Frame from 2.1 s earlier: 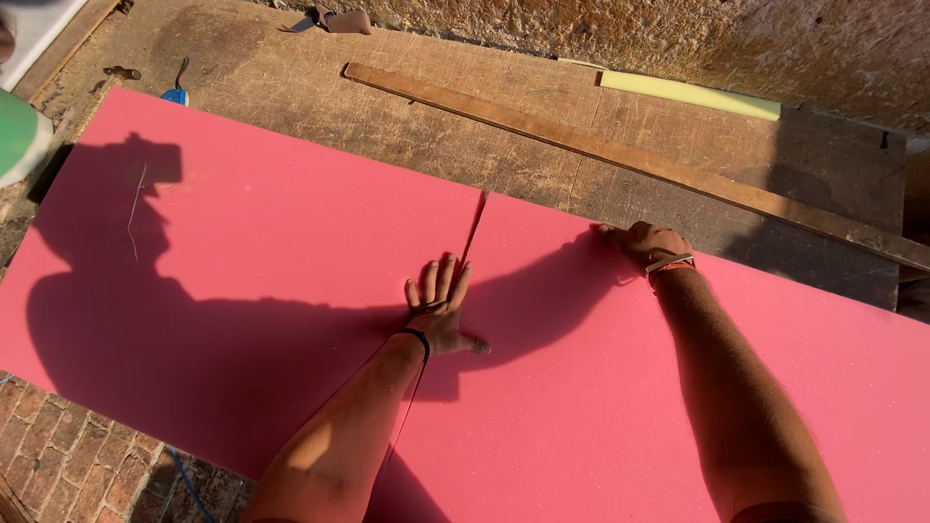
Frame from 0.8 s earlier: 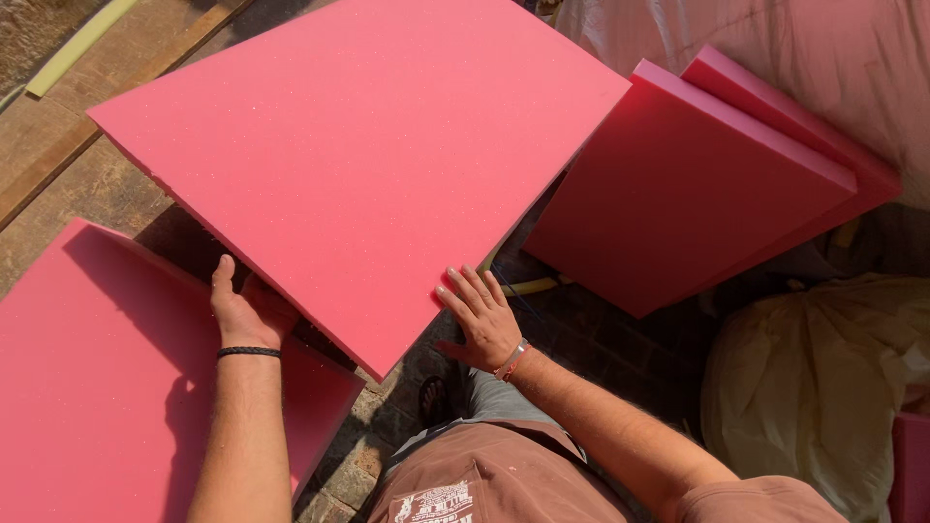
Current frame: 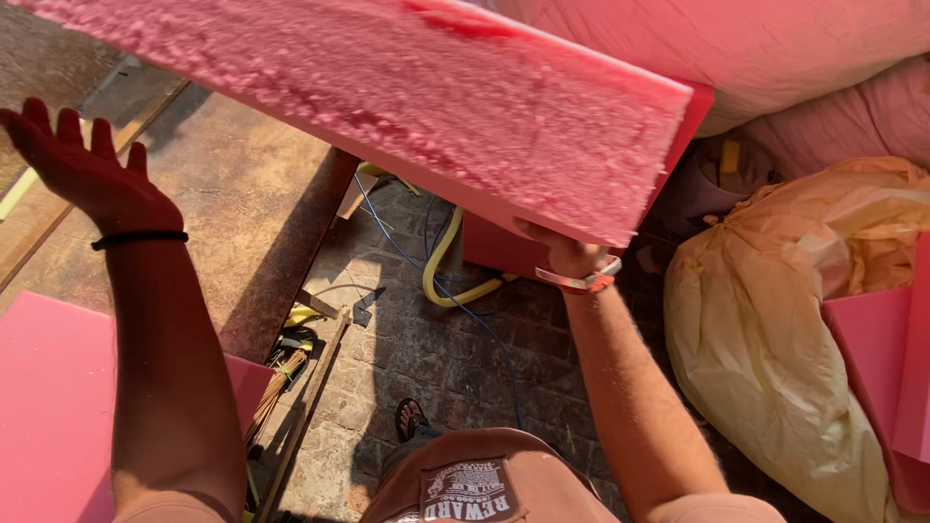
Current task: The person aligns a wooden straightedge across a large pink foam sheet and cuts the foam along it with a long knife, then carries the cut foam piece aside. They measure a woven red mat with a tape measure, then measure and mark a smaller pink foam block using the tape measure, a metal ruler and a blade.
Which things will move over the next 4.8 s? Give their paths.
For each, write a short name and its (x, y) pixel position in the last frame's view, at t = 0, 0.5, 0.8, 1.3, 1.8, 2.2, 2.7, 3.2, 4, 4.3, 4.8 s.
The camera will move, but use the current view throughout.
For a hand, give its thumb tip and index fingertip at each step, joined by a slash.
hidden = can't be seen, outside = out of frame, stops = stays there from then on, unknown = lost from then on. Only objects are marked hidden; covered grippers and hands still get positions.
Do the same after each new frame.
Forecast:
large pink foam slab: (421, 109) (593, 214) (591, 188) (597, 177) (543, 211) stops
large pink foam slab with a thread and stain: (65, 407) (65, 407) (65, 407) (65, 407) (65, 407) (65, 407) (65, 407) (27, 484) (501, 183) (575, 201) (546, 244)
left hand: (2, 128)/(17, 91) (391, 134)/(413, 143) (435, 130)/(453, 139) (520, 183)/(517, 190) (362, 383)/(362, 386) outside outside outside (447, 424)/(437, 427) (467, 422)/(451, 412) outside
right hand: (521, 202)/(565, 164) (758, 258)/(773, 245) (737, 243)/(742, 231) (667, 191)/(667, 190) (477, 248)/(472, 250) (285, 390)/(288, 383) (137, 462)/(191, 444) (196, 385)/(206, 384) (630, 172)/(629, 164) (671, 226)/(668, 231) (423, 347)/(423, 345)

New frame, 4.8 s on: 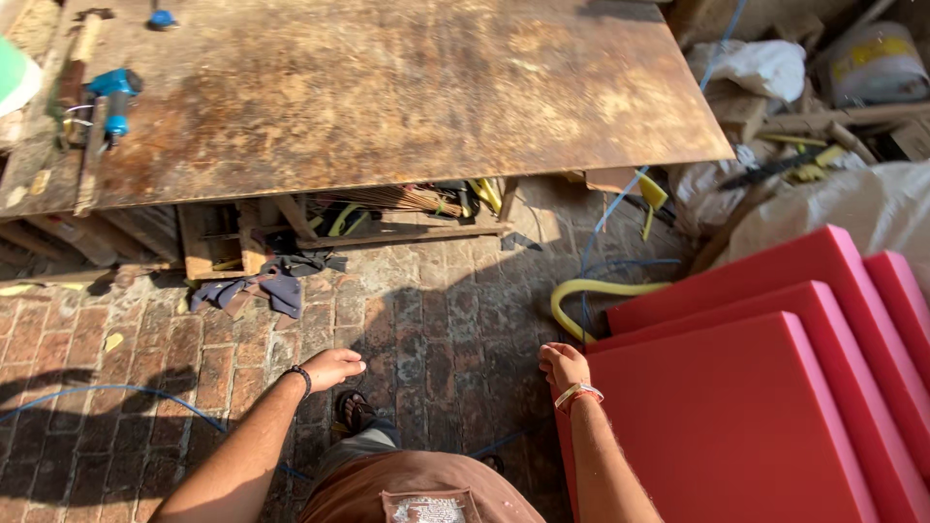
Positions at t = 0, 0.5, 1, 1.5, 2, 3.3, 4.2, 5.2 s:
blue tape measure: (161, 19) (161, 19) (161, 19) (161, 19) (170, 37) (29, 408) outside outside
left hand: (376, 362)/(370, 352) (208, 345)/(216, 350) (111, 277)/(121, 279) (131, 142)/(136, 148) (115, 159)/(121, 164) outside outside outside
right hand: (540, 341)/(539, 339) (326, 239)/(327, 240) (248, 176)/(251, 174) (168, 65)/(182, 53) (175, 55)/(173, 35) (30, 427)/(41, 429) outside outside

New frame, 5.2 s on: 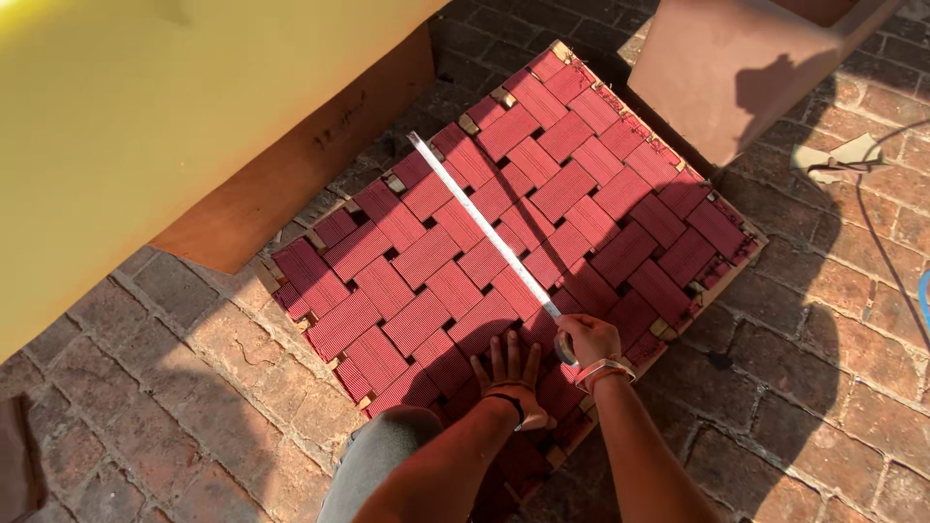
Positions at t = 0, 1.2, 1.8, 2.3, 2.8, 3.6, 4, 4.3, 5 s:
blue tape measure: (567, 347) (665, 436) (665, 439) (675, 446) (647, 414) (655, 434) stops
left hand: (559, 424)/(535, 344) (603, 436)/(613, 371) (600, 434)/(610, 369) (602, 430)/(611, 363) (604, 415)/(601, 350) (598, 404)/(599, 352) (601, 408)/(610, 368) stops
right hand: (563, 317)/(559, 328) (652, 401)/(658, 410) (651, 401)/(653, 406) (657, 401)/(652, 416) (635, 380)/(634, 393) (640, 397)/(636, 411) (646, 415)/(634, 405) stops

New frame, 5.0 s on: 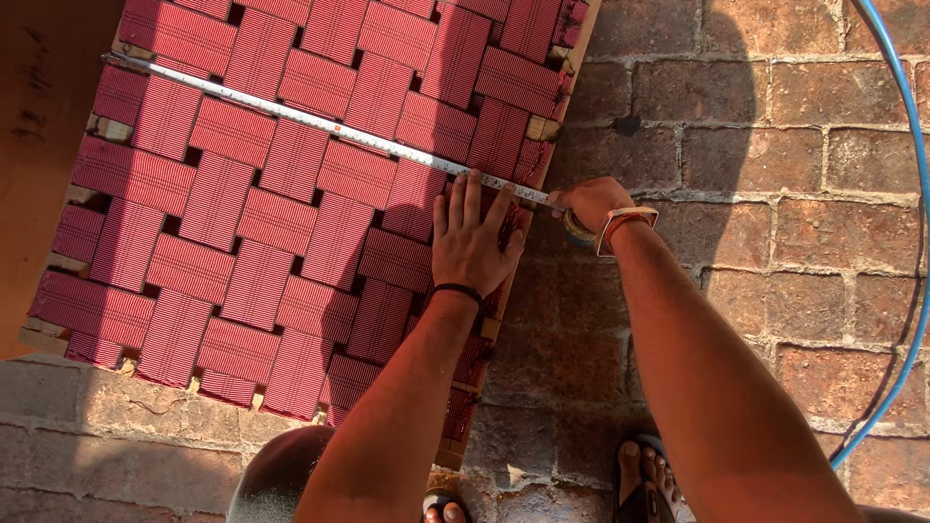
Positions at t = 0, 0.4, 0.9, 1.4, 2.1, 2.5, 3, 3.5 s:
blue tape measure: (578, 227) (580, 223) (578, 222) (577, 221) (574, 222) (572, 223) (515, 282) (494, 392)
left hand: (514, 229)/(503, 182) (514, 230)/(504, 183) (514, 230)/(487, 176) (514, 229)/(494, 176) (506, 219)/(493, 176) (507, 223)/(494, 174) (391, 196)/(383, 164) (176, 327)/(123, 308)
right hand: (563, 206)/(558, 210) (565, 205)/(559, 210) (560, 202)/(559, 210) (563, 204)/(560, 208) (555, 196)/(560, 215) (554, 187)/(555, 210) (493, 251)/(493, 258) (474, 377)/(475, 388)

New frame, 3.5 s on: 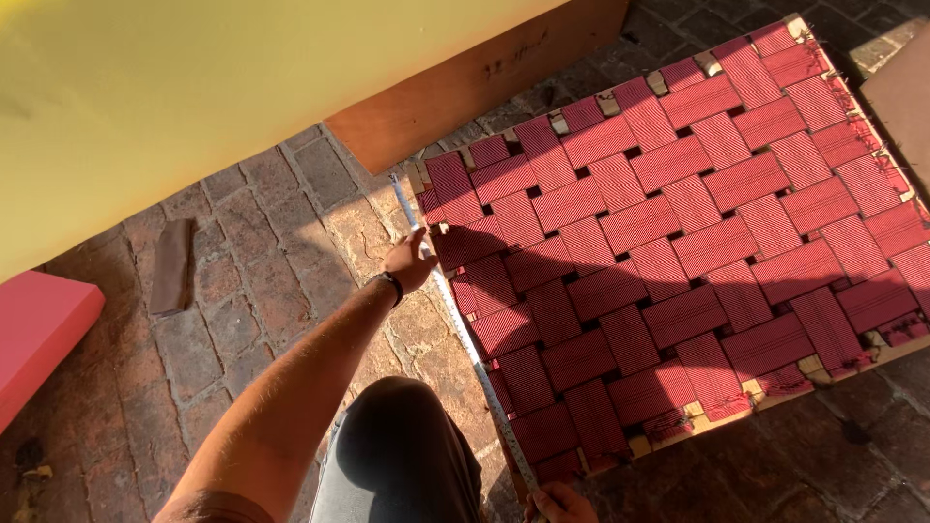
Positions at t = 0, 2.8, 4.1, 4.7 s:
blue tape measure: (538, 513) outside outside outside
right hand: (535, 485)/(526, 492) (519, 522)/outside (508, 513)/(500, 513) (509, 513)/(499, 514)

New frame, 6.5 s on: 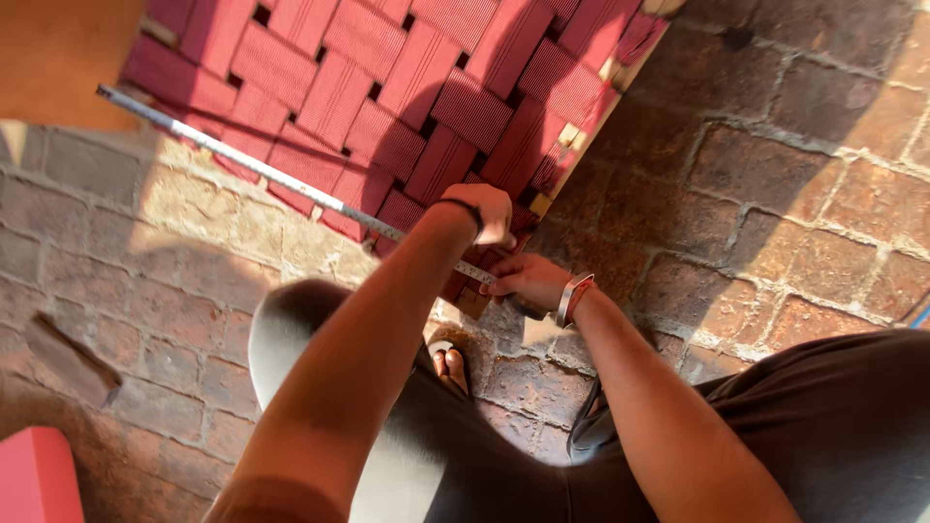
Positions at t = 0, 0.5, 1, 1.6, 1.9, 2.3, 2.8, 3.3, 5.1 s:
blue tape measure: (526, 304) (693, 472) outside hidden hidden hidden hidden hidden hidden
left hand: (510, 242)/(496, 244) (617, 482)/(632, 445) outside unknown
right hand: (471, 288)/(471, 296) (696, 385)/(654, 406) unknown

